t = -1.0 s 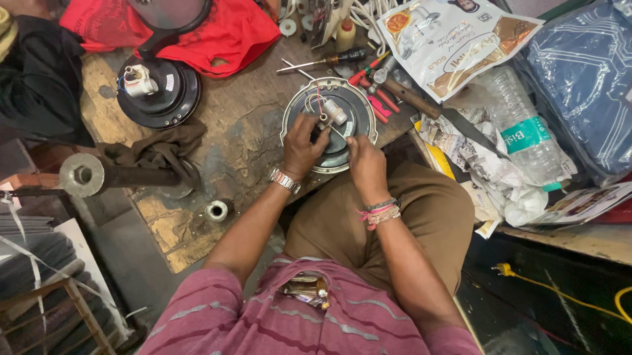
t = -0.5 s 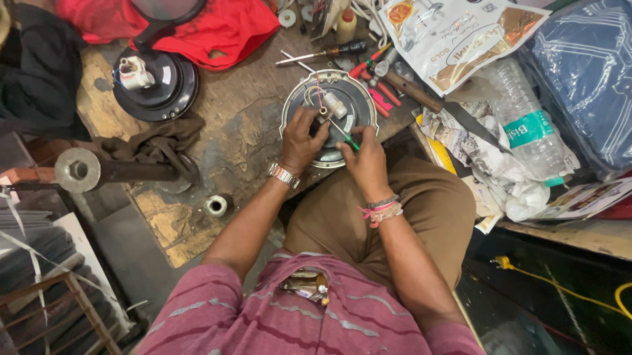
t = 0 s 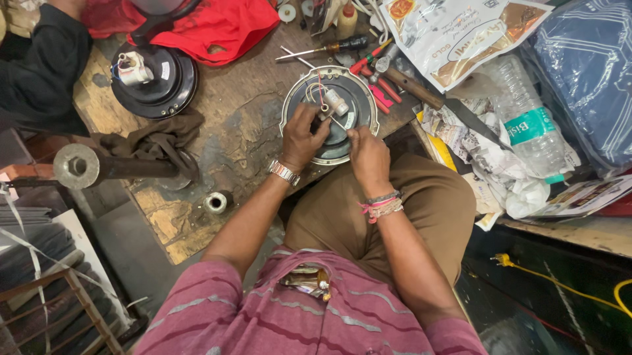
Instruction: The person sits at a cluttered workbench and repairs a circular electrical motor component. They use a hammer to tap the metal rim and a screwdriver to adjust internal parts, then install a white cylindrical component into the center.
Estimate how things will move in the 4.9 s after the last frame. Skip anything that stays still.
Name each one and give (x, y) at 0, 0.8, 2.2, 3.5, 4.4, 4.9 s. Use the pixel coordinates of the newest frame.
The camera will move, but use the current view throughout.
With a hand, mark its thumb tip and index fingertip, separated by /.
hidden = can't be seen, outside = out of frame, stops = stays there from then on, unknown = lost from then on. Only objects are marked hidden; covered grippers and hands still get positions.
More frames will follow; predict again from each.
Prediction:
green-handled screwdriver: (345, 129) (348, 132) (346, 138) (401, 132) (379, 146) (371, 153)
left hand: (328, 120)/(321, 110) (327, 119)/(320, 109) (328, 120)/(324, 107) (340, 124)/(327, 107) (270, 108)/(250, 135) (243, 72)/(232, 88)
right hand: (349, 131)/(354, 133) (344, 134)/(358, 128) (341, 136)/(345, 124) (405, 134)/(405, 132) (379, 146)/(382, 145) (370, 154)/(374, 152)

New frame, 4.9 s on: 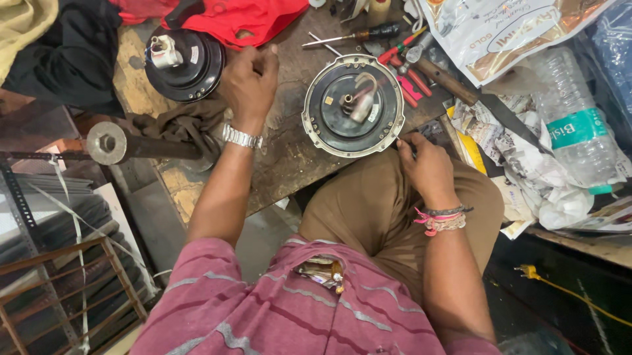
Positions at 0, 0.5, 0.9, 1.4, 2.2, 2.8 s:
green-handled screwdriver: (400, 141) (393, 146) (391, 146) (384, 148) (373, 187) (402, 165)
left hand: (274, 49)/(261, 65) (267, 63)/(226, 50) (252, 62)/(211, 52) (252, 69)/(214, 54) (261, 60)/(219, 50) (261, 63)/(223, 46)
right hand: (399, 142)/(403, 140) (391, 146)/(396, 142) (389, 146)/(394, 142) (382, 152)/(392, 147) (374, 190)/(382, 191) (403, 169)/(400, 168)

